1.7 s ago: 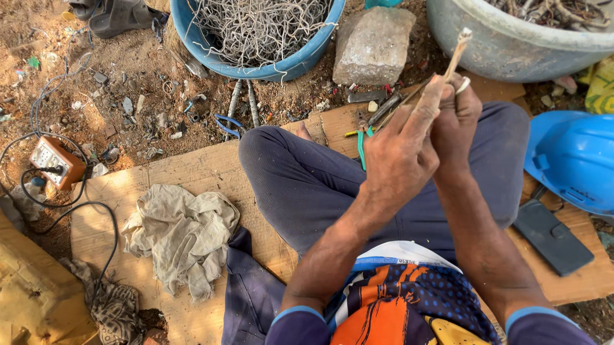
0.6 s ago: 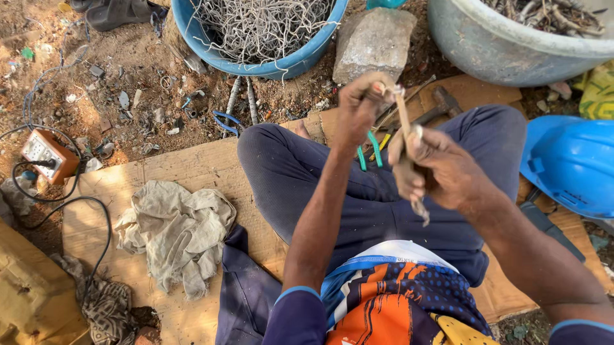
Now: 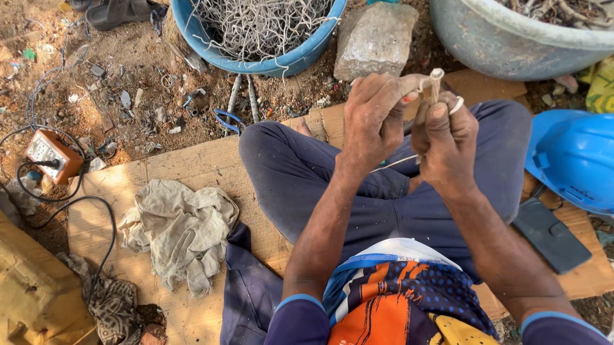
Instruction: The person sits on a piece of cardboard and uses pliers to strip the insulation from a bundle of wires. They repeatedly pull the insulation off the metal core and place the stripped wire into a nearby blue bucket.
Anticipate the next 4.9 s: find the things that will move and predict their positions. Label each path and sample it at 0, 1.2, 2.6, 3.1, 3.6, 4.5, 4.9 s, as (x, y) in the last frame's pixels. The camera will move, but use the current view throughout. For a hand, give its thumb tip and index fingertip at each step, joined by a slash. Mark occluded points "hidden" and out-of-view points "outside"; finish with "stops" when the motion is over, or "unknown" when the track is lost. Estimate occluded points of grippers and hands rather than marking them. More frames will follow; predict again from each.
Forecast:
white twisted wire bundle: (432, 110) (452, 88) (528, 16) (458, 70) (417, 73) (404, 126) (411, 121)
left hand: (409, 93)/(419, 80) (440, 105)/(442, 90) (363, 105)/(365, 102) outside/(279, 6) unknown
right hand: (439, 108)/(422, 122) (462, 76)/(446, 94) (527, 20)/(513, 41) (452, 67)/(448, 80) (423, 79)/(415, 80) (472, 74)/(461, 82) (461, 91)/(455, 95)

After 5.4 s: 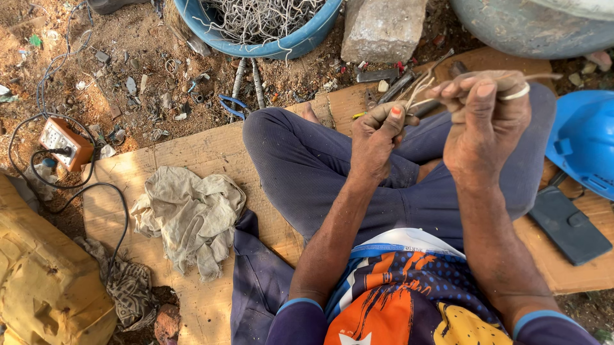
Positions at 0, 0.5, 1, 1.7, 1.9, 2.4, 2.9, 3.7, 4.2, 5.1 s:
white twisted wire bundle: (405, 107) (419, 104) (403, 108) (407, 122) (406, 148) (406, 137) (409, 120) (418, 124) (436, 101) (423, 115)
left hand: (400, 107)/(411, 106) (420, 111)/(427, 99) (400, 107)/(415, 104) (402, 119)/(417, 118) (405, 123)/(427, 125) (400, 121)/(421, 110) (420, 124)/(422, 119) (434, 127)/(426, 130) (442, 114)/(436, 95) (428, 112)/(430, 109)
right hand: (490, 86)/(477, 88) (490, 83)/(482, 79) (526, 93)/(496, 94) (520, 59)/(497, 76) (504, 39)/(482, 60) (529, 48)/(497, 61) (508, 51)/(481, 64) (462, 31)/(440, 41) (558, 23)/(531, 15) (570, 102)/(540, 100)

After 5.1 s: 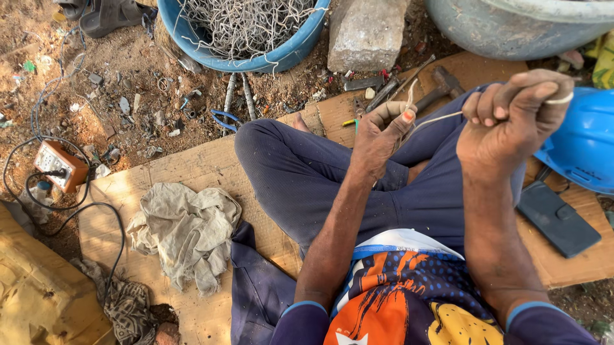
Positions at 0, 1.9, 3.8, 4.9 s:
white twisted wire bundle: (407, 120) hidden (575, 88) hidden
white twisted wire bundle: (405, 82) (405, 82) (405, 82) (401, 63)
left hand: (412, 116)/(415, 114) (245, 123)/(246, 125) (548, 108)/(569, 100) (306, 14)/(307, 0)
right hand: (540, 101)/(514, 101) (502, 149)/(507, 141) outside (414, 90)/(413, 79)

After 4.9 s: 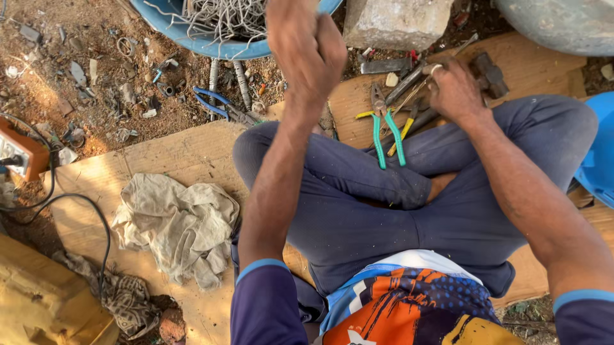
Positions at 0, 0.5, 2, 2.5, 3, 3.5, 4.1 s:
white twisted wire bundle: (430, 77) (464, 75) (416, 157) (399, 158) (415, 168) (419, 193) (447, 181)
left hand: (317, 13)/outside (383, 76)/(399, 55) (432, 240)/(420, 214) (450, 216)/(452, 203) (421, 205)/(441, 189) (430, 296)/(449, 267) (439, 236)/(452, 213)
right hand: (430, 88)/(430, 75) (464, 74)/(448, 68) (443, 247)/(438, 228) (435, 247)/(436, 234) (451, 258)/(430, 253) (464, 277)/(443, 279) (486, 272)/(466, 267)

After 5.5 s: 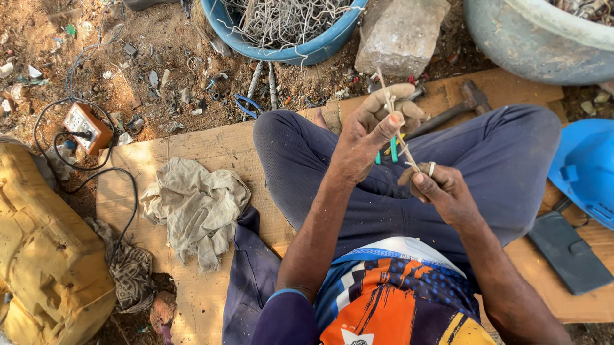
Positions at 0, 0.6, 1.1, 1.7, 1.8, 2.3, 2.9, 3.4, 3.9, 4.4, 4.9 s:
white twisted wire bundle: (403, 144) (415, 147) (417, 145) (400, 150) (395, 145) (399, 123) (411, 129) (419, 125) (424, 153) (409, 125) (399, 109)
left hand: (399, 116)/(408, 88) (408, 100)/(405, 89) (397, 114)/(406, 111) (385, 110)/(376, 119) (379, 106)/(371, 113) (396, 112)/(391, 95) (412, 115)/(388, 115) (394, 97)/(381, 87) (409, 141)/(420, 130) (413, 104)/(398, 124) (407, 115)/(409, 104)
right hand: (418, 178)/(404, 185) (418, 168)/(412, 174) (435, 183)/(425, 200) (410, 164)/(408, 166) (407, 156)/(406, 158) (402, 138)/(402, 144) (425, 145)/(426, 148) (432, 141)/(432, 149) (442, 166)/(441, 193) (427, 141)/(436, 155) (418, 129)/(419, 122)

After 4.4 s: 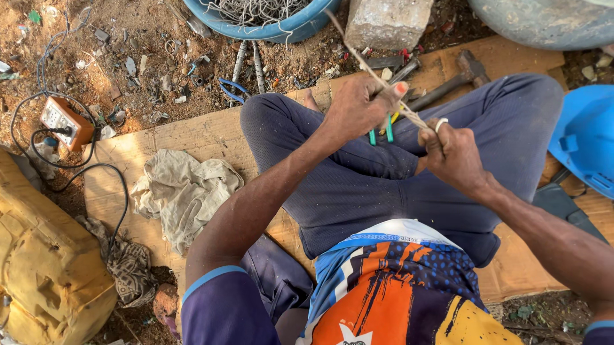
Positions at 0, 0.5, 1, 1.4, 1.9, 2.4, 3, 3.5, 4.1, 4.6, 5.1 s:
white twisted wire bundle: (405, 111) (394, 94) (401, 107) (427, 120) (427, 105) (448, 107) (453, 113) (433, 108) (441, 96) (430, 123) (422, 140)
left hand: (408, 89)/(393, 110) (402, 101)/(405, 89) (406, 101)/(403, 95) (432, 92)/(445, 102) (431, 94)/(442, 86) (448, 120)/(450, 101) (443, 139)/(457, 116) (428, 132)/(434, 104) (428, 78)/(442, 66) (418, 85)/(428, 76) (414, 113)/(411, 97)
right hand: (423, 127)/(433, 141) (414, 116)/(415, 109) (525, 52)/(491, 69) (497, 72)/(463, 86) (549, 30)/(523, 27) (604, 18)/(563, 43) (519, 14)/(518, 12) (493, 2)/(489, 10) outside/(525, 17) (470, 21)/(443, 27) (436, 146)/(417, 164)

